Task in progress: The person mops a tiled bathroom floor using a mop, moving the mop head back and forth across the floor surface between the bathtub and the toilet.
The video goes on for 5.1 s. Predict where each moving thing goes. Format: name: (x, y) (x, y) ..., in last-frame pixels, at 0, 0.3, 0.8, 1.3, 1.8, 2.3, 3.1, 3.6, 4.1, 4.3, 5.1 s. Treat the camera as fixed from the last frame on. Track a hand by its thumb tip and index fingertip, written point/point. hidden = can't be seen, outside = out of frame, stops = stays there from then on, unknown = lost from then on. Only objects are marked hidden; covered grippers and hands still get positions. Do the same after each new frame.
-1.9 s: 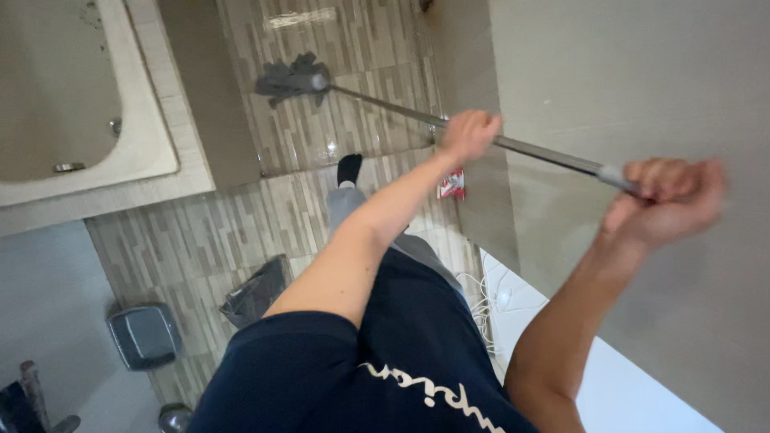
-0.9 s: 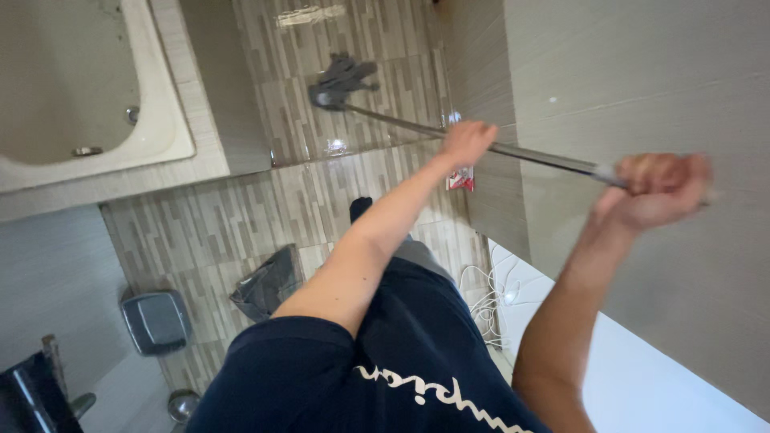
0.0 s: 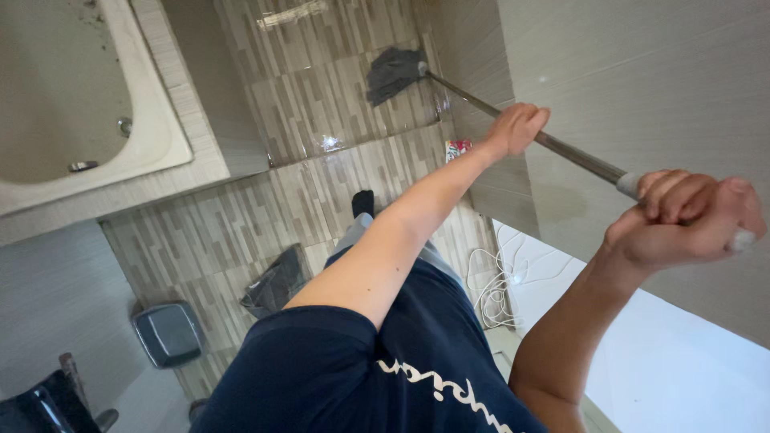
gray mop with metal handle: (487, 108) (475, 125) (361, 152) (466, 158) (500, 172) (390, 185) (525, 184) (430, 191) (420, 162) (450, 143) (388, 136)
left hand: (543, 114)/(533, 126) (541, 122)/(529, 138) (419, 130)/(414, 144) (529, 140)/(520, 151) (563, 154)/(553, 165) (435, 154)/(430, 166) (583, 163)/(567, 184) (476, 163)/(473, 174) (473, 136)/(468, 152) (507, 124)/(495, 142) (450, 126)/(445, 139)
right hand: (733, 192)/(687, 229) outside/(715, 234) (581, 136)/(564, 171) outside/(721, 263) outside/(764, 273) (599, 188)/(591, 214) outside (682, 205)/(656, 234) (680, 202)/(651, 231) (694, 219)/(665, 256) (642, 160)/(608, 193)

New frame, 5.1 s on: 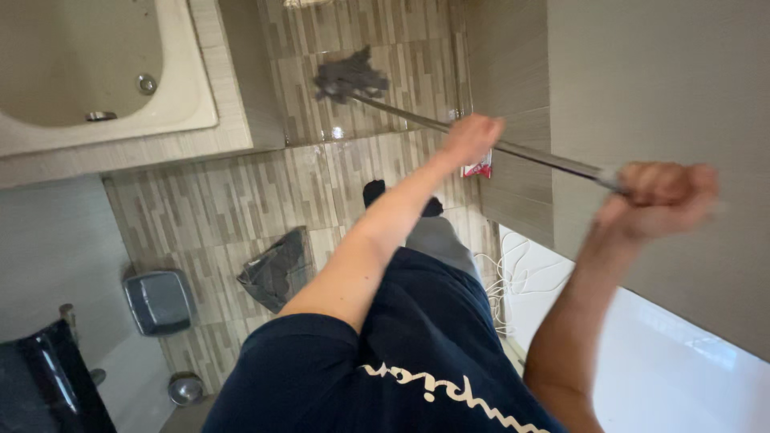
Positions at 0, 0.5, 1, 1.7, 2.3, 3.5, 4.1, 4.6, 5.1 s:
gray mop with metal handle: (439, 125) (411, 102) (515, 99) (449, 80) (516, 64) outside outside outside outside
left hand: (497, 124)/(487, 137) (470, 94)/(461, 113) (550, 95)/(539, 114) (466, 93)/(465, 91) (532, 74)/(517, 86) (441, 37)/(433, 47) (519, 26)/(498, 35) (426, 23)/(427, 16) outside
right hand: (712, 176)/(668, 205) (663, 155)/(628, 188) (692, 172)/(677, 194) (630, 119)/(606, 148) (646, 136)/(634, 164) (529, 40)/(520, 75) (563, 25)/(557, 50) outside/(514, 27) outside

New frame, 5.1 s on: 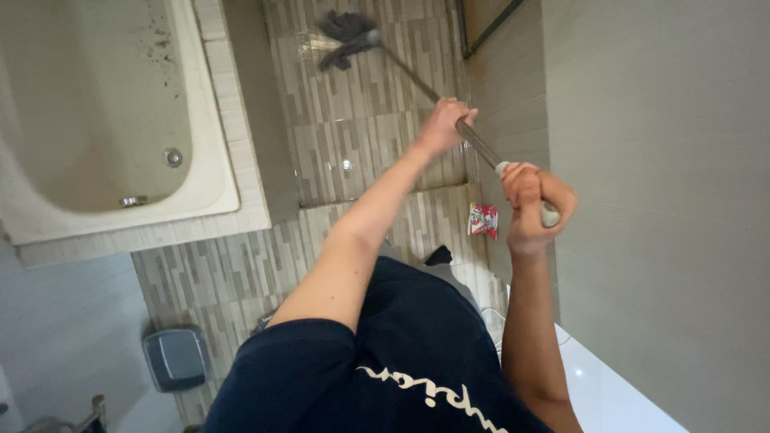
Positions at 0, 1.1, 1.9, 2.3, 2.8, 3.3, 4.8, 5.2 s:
gray mop with metal handle: (432, 95) (393, 59) (498, 7) outside (472, 9) outside outside outside
left hand: (474, 114)/(464, 124) (428, 79)/(419, 89) (516, 56)/(518, 56) (492, 33)/(482, 38) (504, 51)/(482, 70) (490, 17)/(478, 26) (484, 8)/(477, 2) (526, 12)/(508, 29)
right hand: (529, 174)/(521, 203) (511, 93)/(508, 123) (614, 54)/(603, 89) (540, 46)/(533, 69) (545, 65)/(535, 84) (527, 20)/(523, 43) (513, 19)/(510, 33) outside/(626, 25)

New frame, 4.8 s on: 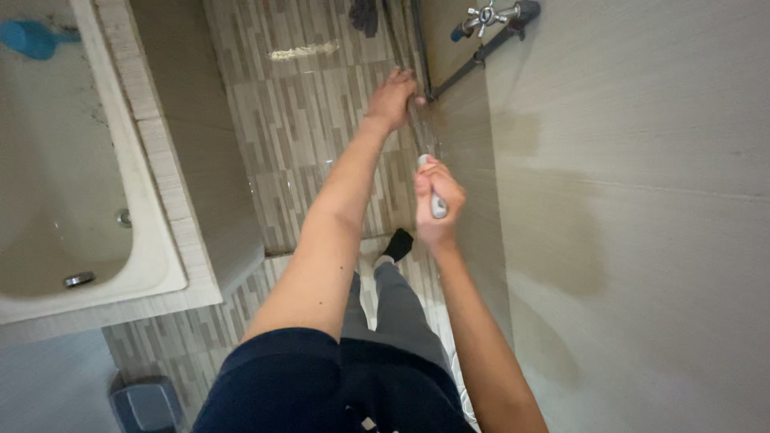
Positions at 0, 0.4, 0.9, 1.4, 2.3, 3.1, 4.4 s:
gray mop with metal handle: (407, 84) (404, 113) (366, 98) (360, 123) (290, 120) (234, 117) (185, 103)
left hand: (421, 99)/(414, 92) (451, 130)/(435, 143) (403, 110)/(397, 120) (414, 136)/(406, 144) (352, 133)/(338, 139) (308, 111)/(308, 128) (251, 110)/(250, 112)
right hand: (418, 175)/(416, 186) (510, 225)/(500, 255) (410, 218)/(417, 235) (448, 242)/(454, 260) (330, 239)/(338, 249) (258, 232)/(283, 248) (209, 222)/(220, 231)

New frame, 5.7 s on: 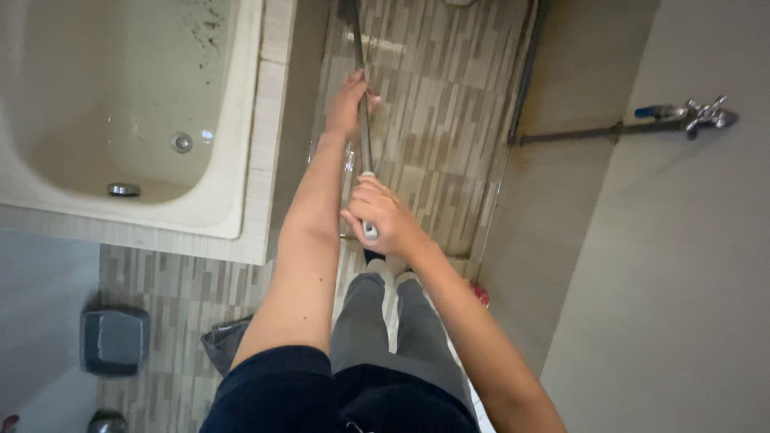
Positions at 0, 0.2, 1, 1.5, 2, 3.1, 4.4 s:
gray mop with metal handle: (360, 66) (370, 80) (356, 212) (362, 266) (388, 378) (328, 414) (320, 417)
left hand: (378, 97)/(368, 89) (395, 106)/(384, 107) (398, 185)/(388, 204) (394, 254)/(383, 249) (427, 361)/(413, 363) (368, 408)/(354, 408) (359, 399)/(348, 387)
right hand: (344, 213)/(357, 216) (376, 222)/(386, 231) (420, 400)/(437, 409) (384, 413)/(399, 425) outside outside outside

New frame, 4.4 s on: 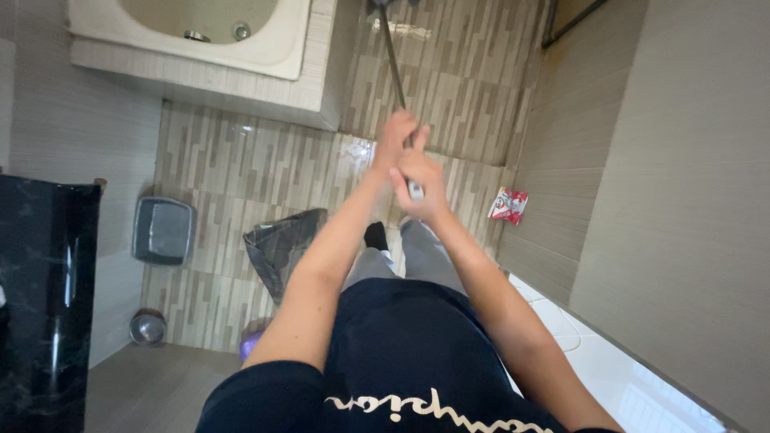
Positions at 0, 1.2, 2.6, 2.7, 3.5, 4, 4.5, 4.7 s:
gray mop with metal handle: (399, 99) (423, 100) (448, 127) (450, 124) (460, 77) (473, 99) (474, 59) (477, 73)
left hand: (426, 134)/(415, 127) (438, 150)/(432, 145) (472, 177)/(448, 185) (473, 173)/(449, 180) (470, 123)/(453, 123) (492, 146)/(471, 153) (475, 107)/(468, 101) (486, 124)/(475, 121)
right hand: (393, 172)/(403, 179) (413, 181)/(422, 192) (437, 211)/(444, 227) (441, 203)/(449, 222) (446, 141)/(451, 150) (474, 171)/(477, 191) (459, 122)/(466, 129) (470, 140)/(475, 145)

